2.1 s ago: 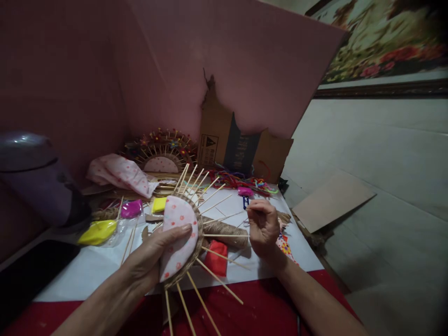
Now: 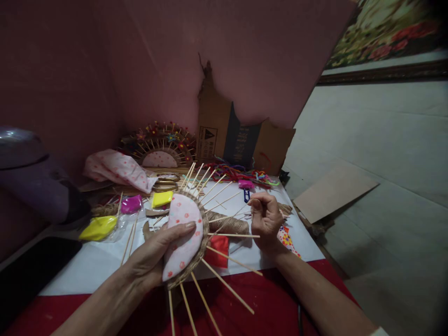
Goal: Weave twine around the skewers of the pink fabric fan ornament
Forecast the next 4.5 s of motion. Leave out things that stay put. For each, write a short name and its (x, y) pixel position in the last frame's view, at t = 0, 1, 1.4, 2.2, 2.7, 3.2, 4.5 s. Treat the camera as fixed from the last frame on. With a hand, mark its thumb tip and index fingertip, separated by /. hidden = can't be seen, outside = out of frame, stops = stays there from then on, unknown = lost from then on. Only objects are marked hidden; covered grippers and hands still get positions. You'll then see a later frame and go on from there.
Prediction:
pink fabric fan ornament with skewers: (187, 238) (196, 248) (192, 242) (186, 239) (194, 249) (197, 258) (188, 252)
strand of jute twine: (238, 212) (221, 215) (233, 207) (235, 208) (218, 218) hidden (228, 213)
left hand: (197, 229)/(197, 225) (206, 245)/(210, 233) (203, 236)/(205, 230) (196, 237)/(197, 233) (205, 247)/(210, 234) (204, 241)/(206, 237) (196, 238)/(195, 228)
right hand: (256, 201)/(253, 201) (222, 214)/(225, 216) (245, 203)/(242, 205) (248, 200)/(244, 201) (223, 217)/(219, 220) unknown

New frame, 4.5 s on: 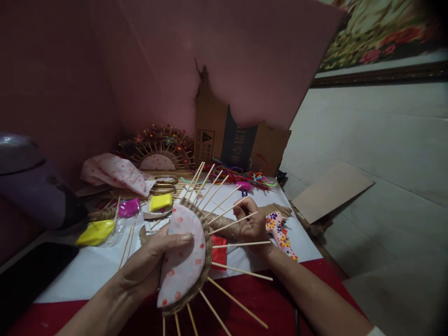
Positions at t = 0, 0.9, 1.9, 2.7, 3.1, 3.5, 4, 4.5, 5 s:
pink fabric fan ornament with skewers: (186, 255) (189, 268) (185, 263) (189, 274) (190, 277) (188, 264) (179, 247) (178, 251) (176, 256)
strand of jute twine: (226, 215) (222, 218) (236, 213) (214, 223) (212, 226) (209, 223) (203, 220) (197, 222) (192, 224)
left hand: (194, 240)/(193, 230) (201, 252)/(201, 243) (200, 244)/(199, 236) (198, 236)/(197, 234) (209, 243)/(204, 236) (198, 229)/(193, 231) (183, 213)/(178, 218) (179, 213)/(177, 221) (175, 213)/(175, 222)
right hand: (236, 207)/(235, 211) (228, 212)/(227, 216) (246, 196)/(249, 196) (213, 229)/(210, 232) (207, 235)/(207, 234) (213, 222)/(211, 223) (220, 230)/(206, 219) (217, 239)/(197, 220) (214, 238)/(192, 220)

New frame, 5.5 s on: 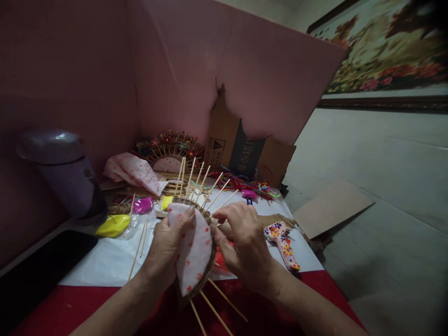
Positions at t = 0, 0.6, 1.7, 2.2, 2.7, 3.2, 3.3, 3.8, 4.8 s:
pink fabric fan ornament with skewers: (193, 249) (194, 249) (189, 241) stops
strand of jute twine: (212, 224) (214, 221) (208, 249) (208, 252) (207, 255) (201, 270) (200, 270) stops
left hand: (195, 211)/(193, 221) (196, 211)/(192, 220) (188, 209)/(184, 211) stops
right hand: (217, 226)/(216, 223) (220, 215)/(221, 217) (214, 258)/(205, 257) (220, 261)/(208, 260) (222, 266)/(208, 264) (214, 282)/(199, 283) (211, 282)/(197, 283) (213, 282)/(200, 287) (212, 281)/(195, 287)

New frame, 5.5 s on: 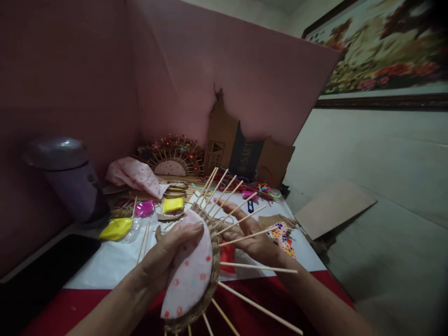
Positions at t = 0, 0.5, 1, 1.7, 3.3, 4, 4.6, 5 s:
pink fabric fan ornament with skewers: (194, 266) (198, 276) (196, 282) (191, 278) (193, 278) stops
strand of jute twine: (217, 213) (223, 224) (219, 221) (230, 214) (227, 202) (208, 215) (211, 212) (213, 211)
left hand: (203, 229)/(205, 229) (215, 244)/(210, 243) (214, 246)/(211, 241) (212, 239)/(206, 242) (213, 242)/(203, 244) (216, 241)/(207, 240) (214, 241)/(206, 240) (213, 242)/(205, 243)
right hand: (224, 236)/(219, 205) (225, 225)/(227, 232) (219, 224)/(223, 228) (237, 206)/(239, 210) (234, 188)/(239, 194) (206, 218)/(207, 221) (210, 211)/(214, 216) (212, 208)/(216, 211)

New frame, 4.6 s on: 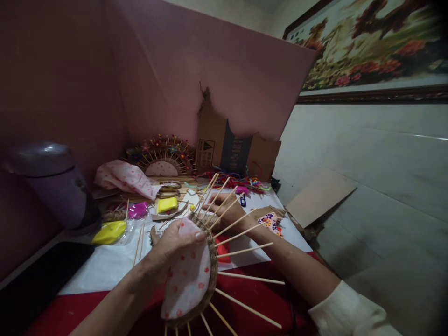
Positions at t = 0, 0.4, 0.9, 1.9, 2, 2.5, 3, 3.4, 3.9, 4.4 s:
strand of jute twine: (204, 208) (206, 207) (208, 206) (207, 200) (209, 198) (230, 205) (222, 195) stops
left hand: (207, 233)/(200, 233) (206, 233)/(199, 236) (208, 233)/(201, 235) (210, 235)/(209, 215) (208, 234)/(207, 215) stops
right hand: (203, 207)/(208, 211) (205, 204)/(209, 207) (212, 196)/(215, 201) (210, 189)/(214, 194) (214, 187)/(219, 192) (240, 180)/(244, 189) (228, 176)/(235, 185) (233, 177)/(238, 185) (230, 178)/(236, 186) (229, 180)/(235, 188)

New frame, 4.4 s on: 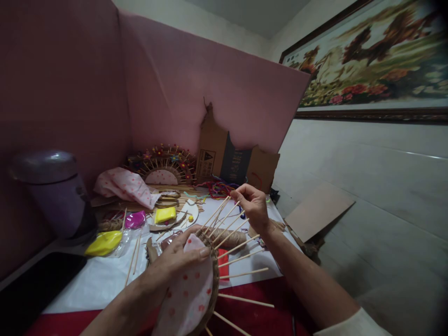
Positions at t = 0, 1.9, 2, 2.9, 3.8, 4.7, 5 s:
pink fabric fan ornament with skewers: (191, 287) (210, 224) (192, 195) (216, 207) (226, 212) stops
strand of jute twine: (223, 207) hidden hidden hidden (194, 224) (197, 222) (198, 221)
spool of jute twine: (225, 240) hidden (210, 235) (207, 231) stops
left hand: (209, 245)/(204, 227) (191, 199)/(187, 195) (174, 186)/(168, 186) (189, 214)/(190, 220) (202, 223)/(199, 228) (199, 226)/(200, 226) (199, 227)/(201, 225)

